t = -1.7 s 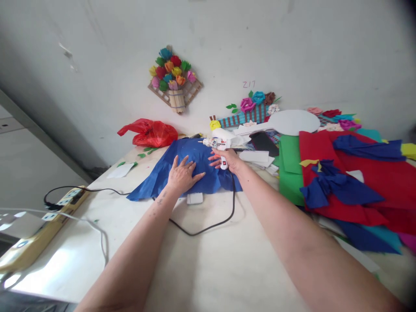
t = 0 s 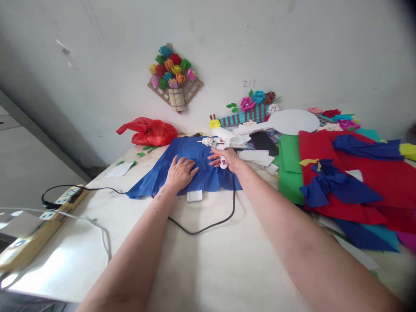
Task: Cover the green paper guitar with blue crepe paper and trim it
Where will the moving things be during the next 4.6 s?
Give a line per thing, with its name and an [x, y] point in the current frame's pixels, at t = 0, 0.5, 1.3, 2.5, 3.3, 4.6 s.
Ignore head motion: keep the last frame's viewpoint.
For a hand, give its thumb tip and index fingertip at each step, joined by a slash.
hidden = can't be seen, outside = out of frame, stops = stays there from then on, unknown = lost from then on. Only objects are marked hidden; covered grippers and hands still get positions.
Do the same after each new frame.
left hand: [197, 168]/[198, 164] [197, 169]/[198, 164] [198, 168]/[198, 163] [197, 168]/[198, 162] [201, 172]/[203, 165] [208, 169]/[209, 162]

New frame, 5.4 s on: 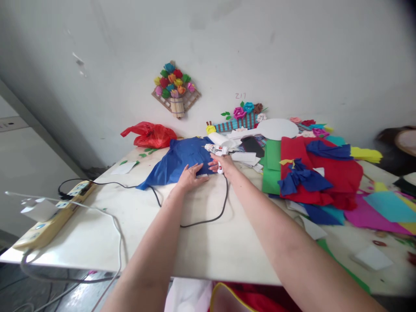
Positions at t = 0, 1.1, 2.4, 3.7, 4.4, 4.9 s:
white hot glue gun: [218, 151] [221, 149] [219, 156] [212, 151] [206, 154] [205, 155]
large blue crepe paper sheet: [183, 159] [185, 159] [186, 155] [185, 151] stops
left hand: [206, 177]/[204, 164] [202, 174]/[204, 165] [184, 166]/[195, 157] [190, 161]/[192, 154] [187, 155]/[190, 152] [187, 155]/[190, 151]
right hand: [210, 154]/[211, 158] [213, 151]/[213, 152] [216, 165]/[217, 166] [211, 160]/[213, 157] [204, 163]/[210, 163] [205, 165]/[210, 164]

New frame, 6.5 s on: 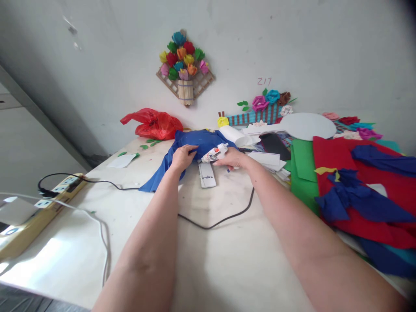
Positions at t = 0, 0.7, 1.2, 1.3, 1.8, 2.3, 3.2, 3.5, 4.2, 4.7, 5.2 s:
white hot glue gun: [216, 153] [226, 152] [226, 152] [226, 152] [224, 151] [227, 154] [225, 152] [227, 154] [226, 153] [226, 155] [218, 156]
right hand: [214, 165]/[218, 162] [224, 164]/[228, 162] [223, 164]/[229, 161] [223, 164]/[229, 161] [222, 162]/[227, 159] [227, 166]/[233, 164] [225, 164]/[230, 161] [228, 166]/[234, 164] [225, 165]/[231, 162] [226, 168]/[233, 165] [219, 169]/[225, 167]

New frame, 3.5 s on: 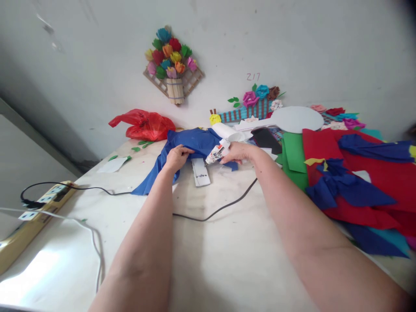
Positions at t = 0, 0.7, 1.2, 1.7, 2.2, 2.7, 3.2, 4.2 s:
white hot glue gun: [219, 152] [218, 150] [218, 152] [211, 154] [210, 155] [208, 154] [212, 154] [220, 154]
right hand: [221, 163]/[227, 161] [218, 163]/[224, 160] [219, 166]/[226, 163] [212, 167]/[218, 164] [211, 168]/[216, 165] [208, 166]/[211, 162] [213, 168]/[220, 163] [223, 168]/[228, 161]

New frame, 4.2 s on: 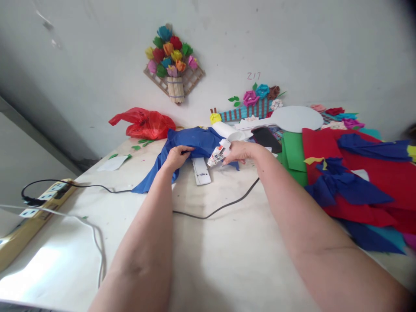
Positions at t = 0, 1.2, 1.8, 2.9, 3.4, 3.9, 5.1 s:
white hot glue gun: [220, 153] [223, 130] [217, 136] [219, 131] [217, 139] [220, 139] [222, 150]
large blue crepe paper sheet: [185, 143] [185, 146] [185, 150] [184, 154] stops
left hand: [189, 153]/[194, 150] [190, 153]/[192, 152] [191, 167]/[193, 167] [202, 157]/[203, 154] [206, 166]/[204, 154] [206, 174]/[211, 165] [202, 167]/[204, 166]
right hand: [223, 167]/[229, 160] [214, 141]/[214, 140] [209, 148]/[209, 147] [211, 140]/[211, 142] [210, 146]/[212, 151] [213, 146]/[215, 151] [214, 155]/[214, 155]

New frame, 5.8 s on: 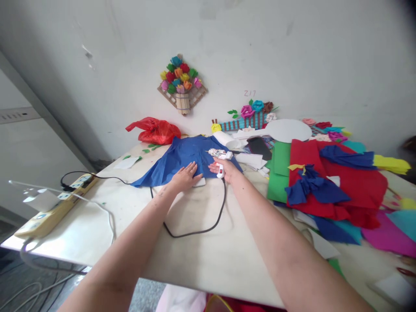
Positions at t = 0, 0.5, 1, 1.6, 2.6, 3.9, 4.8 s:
white hot glue gun: [220, 155] [220, 155] [220, 155] [221, 156] [224, 155] [229, 154] [229, 156]
left hand: [201, 176]/[199, 167] [213, 174]/[203, 164] [212, 176]/[204, 167] [207, 172]/[196, 163] [213, 171]/[207, 162] [199, 155]/[204, 150] [204, 184]/[207, 164]
right hand: [214, 159]/[214, 160] [214, 159]/[214, 159] [214, 159]/[214, 160] [214, 159]/[214, 160] [216, 157]/[218, 159] [221, 155]/[222, 158] [222, 154]/[222, 158]

